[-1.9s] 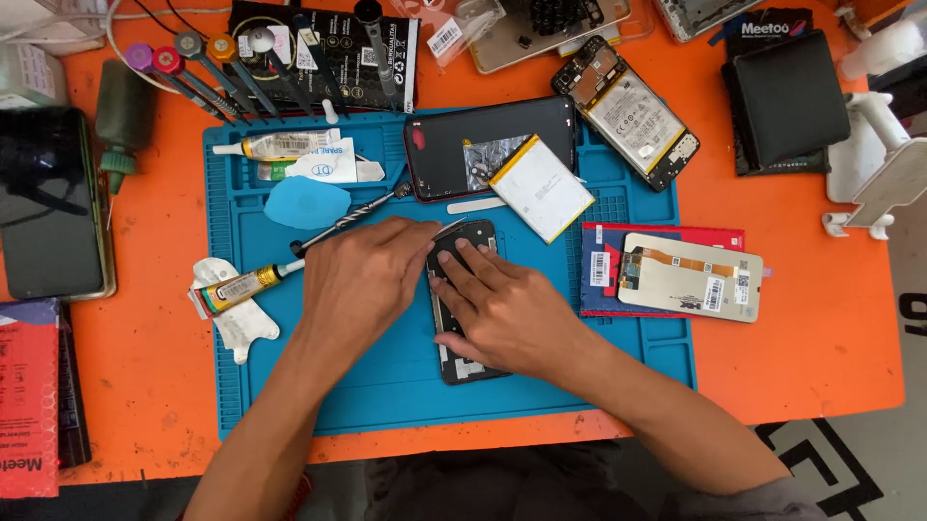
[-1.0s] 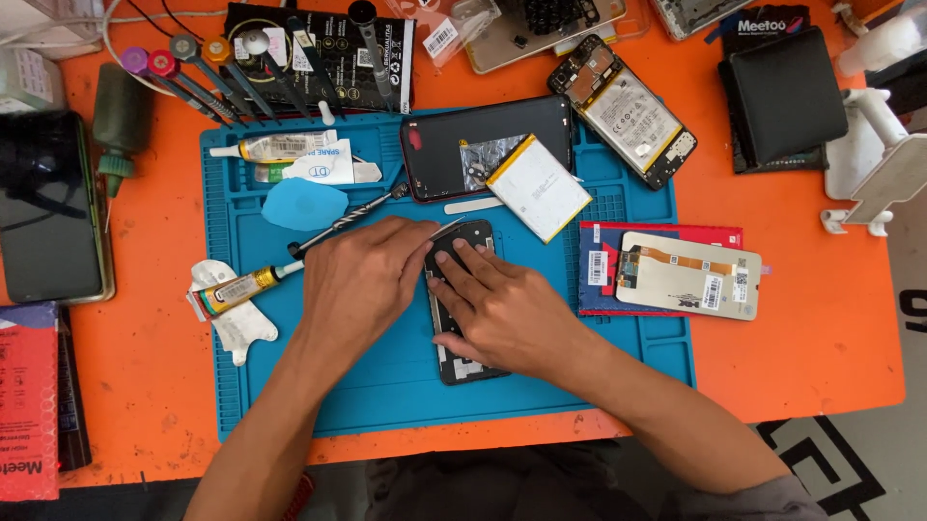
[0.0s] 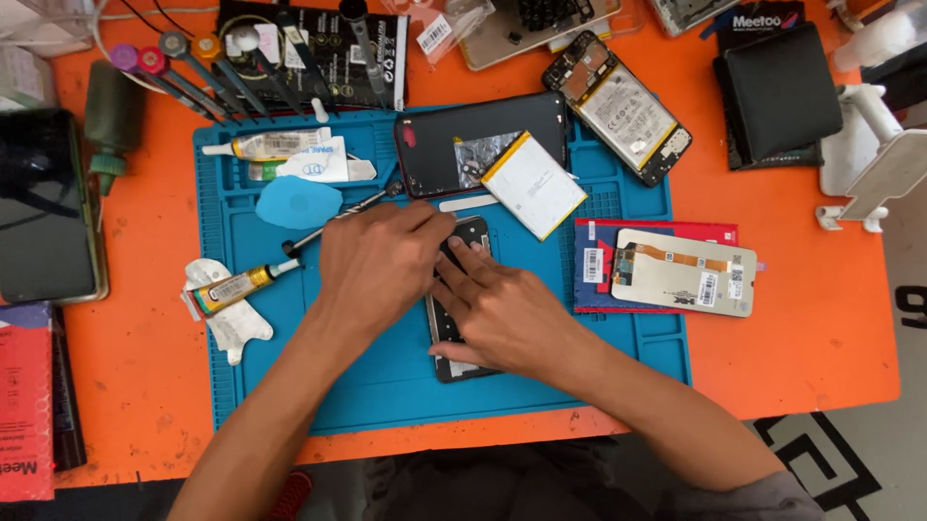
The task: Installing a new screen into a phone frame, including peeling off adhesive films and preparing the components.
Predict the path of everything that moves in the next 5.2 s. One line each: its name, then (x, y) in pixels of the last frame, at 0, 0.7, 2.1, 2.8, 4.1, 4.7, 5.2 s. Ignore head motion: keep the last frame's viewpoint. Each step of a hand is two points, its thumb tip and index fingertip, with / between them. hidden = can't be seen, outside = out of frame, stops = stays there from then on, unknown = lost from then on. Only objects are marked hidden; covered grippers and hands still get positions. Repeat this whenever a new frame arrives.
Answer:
left hand: (434, 222)/(449, 227) (439, 231)/(449, 235) (459, 227)/(453, 243) (454, 222)/(451, 225) (451, 224)/(454, 220) (460, 226)/(461, 229) (432, 218)/(425, 205)
right hand: (427, 346)/(431, 280) (432, 352)/(437, 285) (439, 350)/(452, 296) (441, 353)/(454, 299) (442, 356)/(456, 302) (441, 357)/(453, 299) (451, 300)/(445, 275)

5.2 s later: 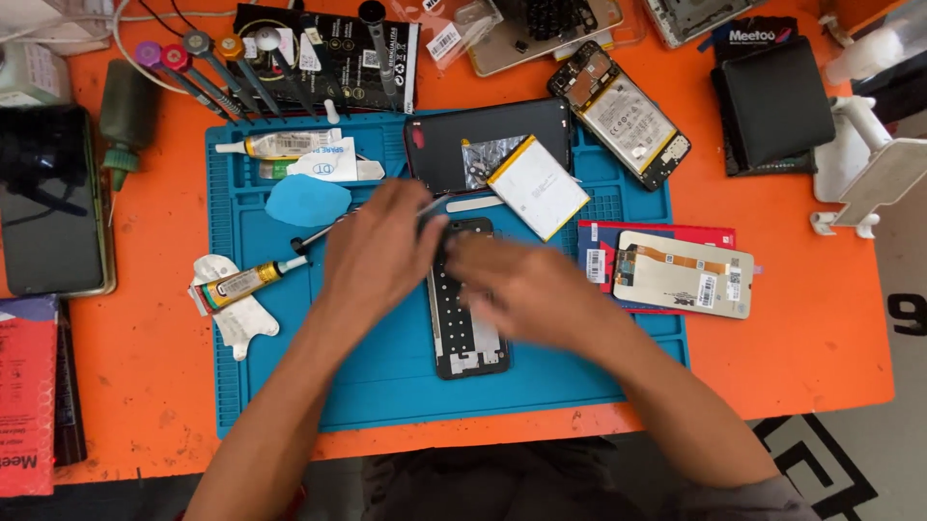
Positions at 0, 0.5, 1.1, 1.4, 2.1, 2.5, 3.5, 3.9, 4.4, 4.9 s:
metal tweezers: (426, 210) (416, 222) (417, 222) (413, 220) (407, 217) (412, 218) (449, 240) (449, 242) (456, 237) (458, 239)
left hand: (439, 219)/(431, 206) (422, 230)/(418, 227) (418, 231)/(417, 230) (416, 225)/(419, 229) (421, 225)/(434, 228) (426, 225)/(438, 227) (435, 244)/(455, 234) (431, 250)/(446, 241) (434, 241)/(443, 248) (442, 236)/(450, 234)
right hand: (457, 297)/(451, 273) (493, 217)/(492, 215) (511, 205)/(513, 204) (497, 212)/(498, 215) (511, 193)/(514, 214) (486, 220)/(479, 223) (457, 324)/(444, 293) (460, 328)/(437, 293) (459, 327)/(438, 297) (462, 327)/(431, 293)

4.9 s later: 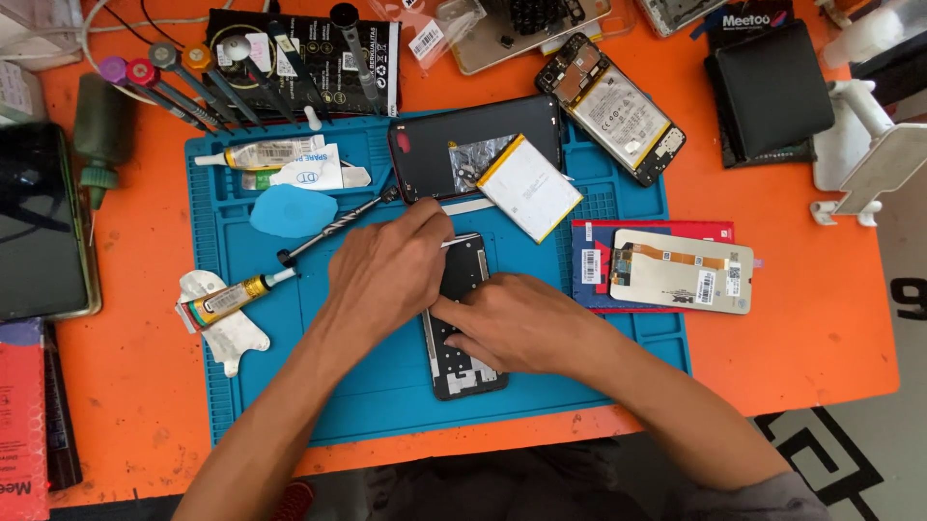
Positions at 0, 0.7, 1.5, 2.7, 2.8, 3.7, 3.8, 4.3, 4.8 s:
metal tweezers: (449, 243) (450, 245) (426, 239) stops
right hand: (457, 335)/(424, 300) (456, 340)/(436, 310) (486, 234)/(482, 231) (472, 225)/(486, 222) (485, 213)/(500, 222) (475, 221)/(483, 226) stops

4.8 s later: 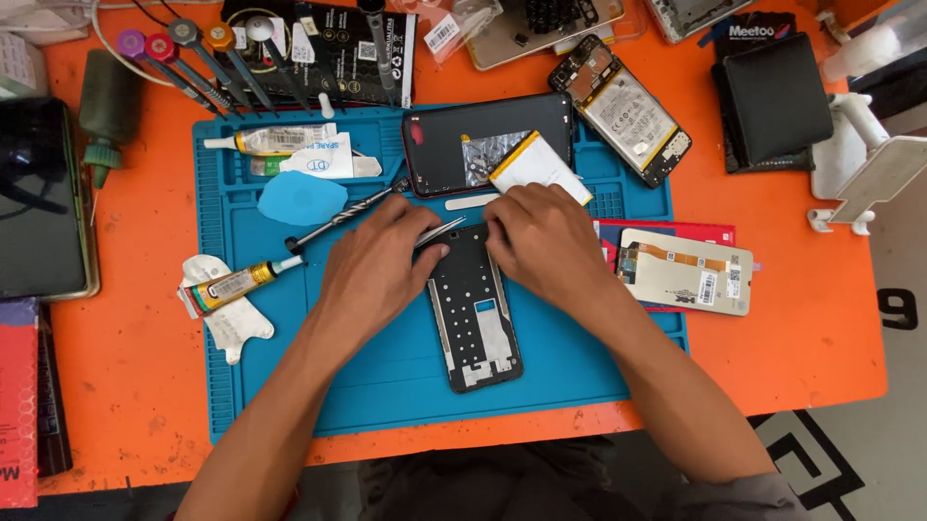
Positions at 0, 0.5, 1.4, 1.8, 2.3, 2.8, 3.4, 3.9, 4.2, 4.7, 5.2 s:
metal tweezers: (433, 233) (440, 239) (454, 232) (408, 218) (395, 250) (398, 245) (392, 237) (399, 242) (408, 236) (419, 236) (404, 240)
left hand: (437, 245)/(437, 227) (433, 246)/(440, 240) (436, 239)/(437, 247) (407, 221)/(415, 216) (384, 257)/(386, 252) (379, 243)/(381, 257) (390, 244)/(392, 244) (394, 246)/(395, 244) (396, 240)/(395, 246) (407, 234)/(403, 245) (394, 243)/(392, 253)
right hand: (492, 218)/(491, 221) (449, 331)/(452, 301) (444, 336)/(450, 302) (460, 315)/(455, 289) (433, 349)/(420, 292) (434, 356)/(424, 279) stops

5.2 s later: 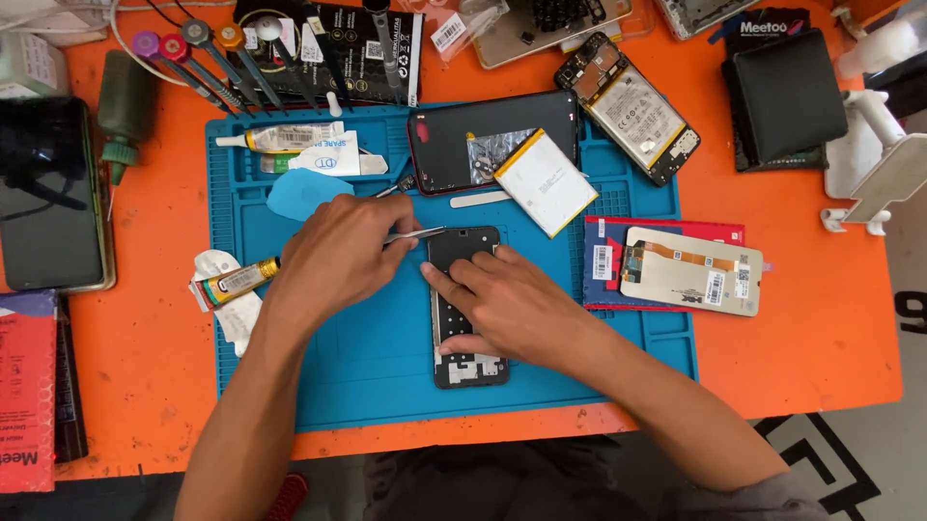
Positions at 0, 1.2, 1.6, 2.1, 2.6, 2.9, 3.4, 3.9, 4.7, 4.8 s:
metal tweezers: (408, 236) (422, 229) (419, 231) (402, 204) (412, 211) (416, 211) (431, 216) (438, 223) stops
left hand: (399, 240)/(397, 250) (410, 226)/(407, 241) (410, 233)/(409, 245) (415, 221)/(417, 212) (428, 221)/(432, 219) (426, 219)/(437, 221) (454, 225)/(459, 228) (462, 236)/(461, 244) stops
right hand: (440, 352)/(429, 272) (442, 350)/(430, 273) (443, 350)/(430, 274) (472, 245)/(463, 222) (462, 221)/(457, 223) (482, 211)/(475, 215) (489, 219)/(477, 218) (478, 232)/(473, 238) (479, 237)/(472, 238) (479, 241)/(474, 245)

